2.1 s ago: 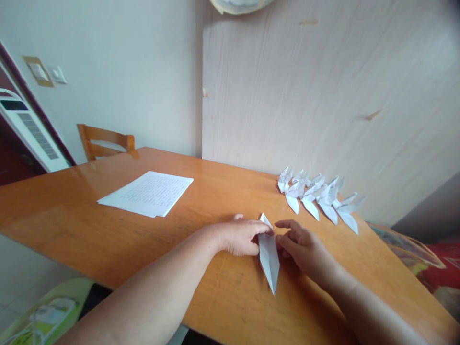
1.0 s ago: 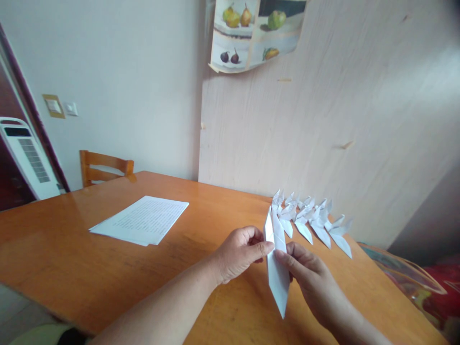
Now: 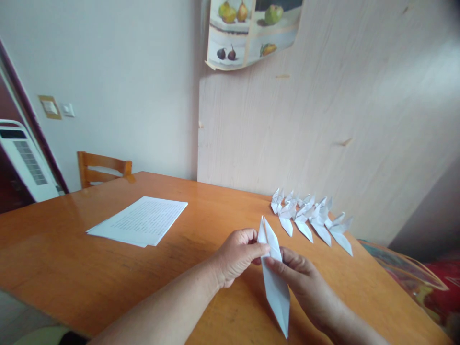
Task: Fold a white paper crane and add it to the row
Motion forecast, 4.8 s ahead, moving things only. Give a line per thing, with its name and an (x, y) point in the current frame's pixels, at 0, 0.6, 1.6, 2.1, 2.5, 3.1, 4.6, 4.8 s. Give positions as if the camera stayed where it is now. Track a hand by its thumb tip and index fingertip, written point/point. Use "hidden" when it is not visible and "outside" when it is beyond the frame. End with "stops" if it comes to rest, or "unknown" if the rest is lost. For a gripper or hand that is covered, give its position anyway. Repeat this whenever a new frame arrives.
partly folded white paper crane: (274, 275) (272, 280) (272, 279) (270, 282) (271, 275) (259, 266) (257, 274) (257, 274)
left hand: (273, 249)/(271, 249) (265, 238)/(260, 243) (268, 244)/(264, 246) (249, 219)/(250, 222) (270, 248)/(270, 243) (265, 240)/(268, 242) (274, 265)/(272, 259) (275, 267)/(272, 260)
right hand: (269, 259)/(263, 268) (266, 265)/(259, 269) (265, 267)/(267, 280) (262, 272)/(271, 288) (266, 263)/(267, 275) (280, 247)/(279, 269) (297, 241)/(293, 241) (296, 242)/(294, 242)

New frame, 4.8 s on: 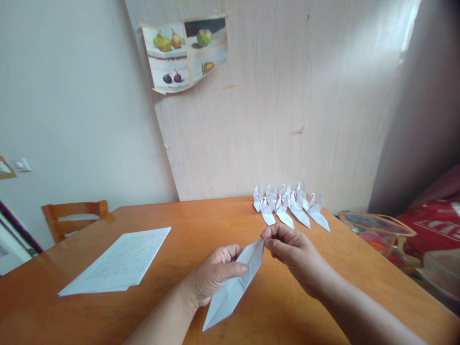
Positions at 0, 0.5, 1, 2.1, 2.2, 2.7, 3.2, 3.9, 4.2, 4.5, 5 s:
partly folded white paper crane: (234, 284) (231, 285) (232, 282) (237, 282) (238, 283) (239, 285) (246, 280) (241, 254) (239, 254) (230, 244) (228, 241)
left hand: (249, 271)/(250, 263) (247, 272)/(245, 267) (246, 268)/(246, 264) (251, 271)/(248, 269) (251, 270)/(248, 268) (254, 270)/(248, 270) (257, 275)/(248, 278) (244, 245)/(240, 251) (241, 242)/(238, 249) (231, 237)/(229, 243) (229, 235)/(229, 239)
right hand: (265, 239)/(265, 240) (265, 242)/(266, 244) (272, 233)/(272, 235) (264, 237)/(268, 249) (264, 235)/(268, 249) (260, 237)/(262, 253) (265, 231)/(268, 248) (242, 261)/(244, 284) (237, 271)/(242, 290) (238, 273)/(246, 295) (241, 272)/(252, 290)

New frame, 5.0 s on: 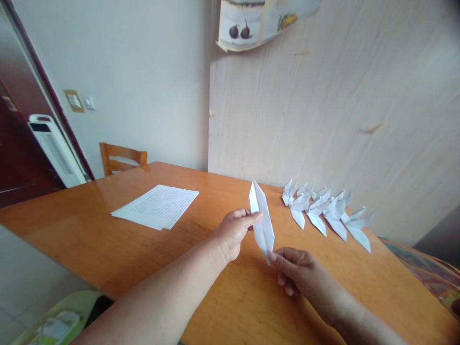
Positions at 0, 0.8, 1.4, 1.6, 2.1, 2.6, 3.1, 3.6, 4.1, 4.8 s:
partly folded white paper crane: (262, 220) (286, 221) (287, 249) (284, 248) (280, 236) (286, 246) (278, 276) stops
left hand: (266, 215)/(262, 219) (282, 233)/(280, 235) (276, 224)/(277, 231) (287, 238)/(281, 238) (281, 235)/(274, 233) (286, 241)/(282, 239) (265, 260)/(281, 265) (267, 263)/(282, 269) (267, 265)/(278, 265) (269, 274)/(277, 263)
right hand: (270, 253)/(275, 273) (300, 233)/(282, 234) (298, 234)/(295, 220) (297, 235)/(298, 217) (298, 234)/(288, 231) (302, 232)/(289, 231) (290, 257)/(276, 247) (295, 274)/(282, 272) (293, 274)/(285, 272) (294, 269)/(288, 279)

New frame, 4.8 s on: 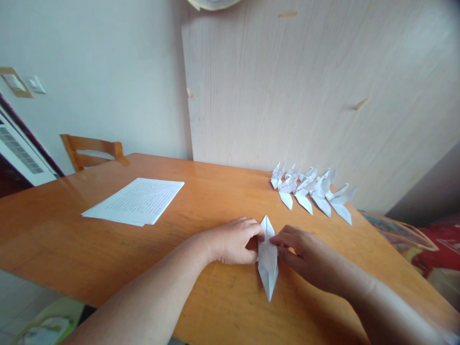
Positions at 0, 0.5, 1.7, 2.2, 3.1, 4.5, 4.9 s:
left hand: (258, 257)/(266, 246) (260, 248)/(263, 248) (258, 237)/(255, 243) (267, 239)/(259, 239) (262, 240)/(265, 234) (267, 242)/(264, 233) (268, 242)/(258, 240)
right hand: (282, 249)/(276, 259) (283, 251)/(279, 255) (274, 240)/(282, 249) (273, 239)/(281, 248) (275, 241)/(278, 239) (273, 241)/(271, 241) (273, 241)/(269, 240)

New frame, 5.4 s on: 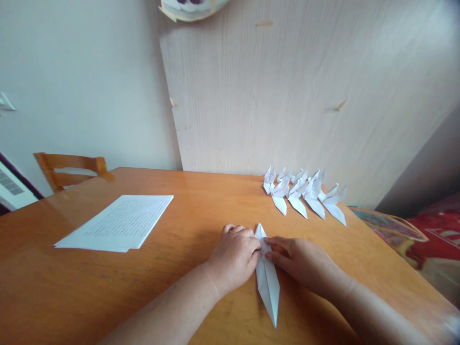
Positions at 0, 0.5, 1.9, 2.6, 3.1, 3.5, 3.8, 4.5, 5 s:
partly folded white paper crane: (267, 274) (267, 274) (264, 274) (266, 272) (265, 271) (263, 271) (263, 272) (253, 242) (263, 248)
left hand: (264, 254)/(260, 257) (267, 261)/(260, 256) (263, 258)/(253, 244) (264, 258)/(255, 244) (265, 260)/(256, 244) (263, 258)/(256, 248) (259, 253)/(256, 248) (256, 226)/(247, 226) (257, 229)/(245, 229)
right hand: (272, 254)/(265, 246) (271, 238)/(270, 237) (264, 244)/(268, 242) (264, 236)/(270, 239) (276, 233)/(279, 238) (274, 241)/(279, 247) (273, 238)/(277, 243) (260, 234)/(265, 247) (263, 232)/(266, 243)

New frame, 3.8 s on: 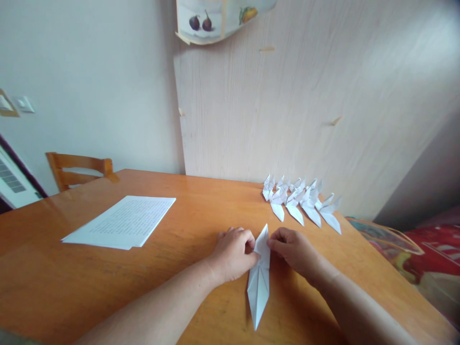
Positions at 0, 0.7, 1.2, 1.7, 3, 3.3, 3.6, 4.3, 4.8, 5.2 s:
partly folded white paper crane: (259, 274) (250, 244) (259, 249) (254, 233) (263, 282) (263, 284) (264, 284) (265, 280) (263, 255) (264, 251)
left hand: (256, 256)/(253, 251) (253, 228)/(245, 229) (254, 232)/(244, 232) (256, 226)/(256, 232) (249, 255)/(260, 253) (252, 259)/(260, 265) (250, 261)/(257, 267) (254, 273)/(259, 272) (250, 271)/(250, 270) (260, 263)/(251, 265)
right hand: (270, 242)/(274, 247) (258, 236)/(261, 250) (260, 235)/(263, 246) (253, 249)/(250, 244) (265, 247)/(263, 228) (271, 246)/(266, 237) (284, 271)/(268, 267) (280, 274)/(273, 277) (270, 264)/(276, 272) (269, 264)/(279, 274)

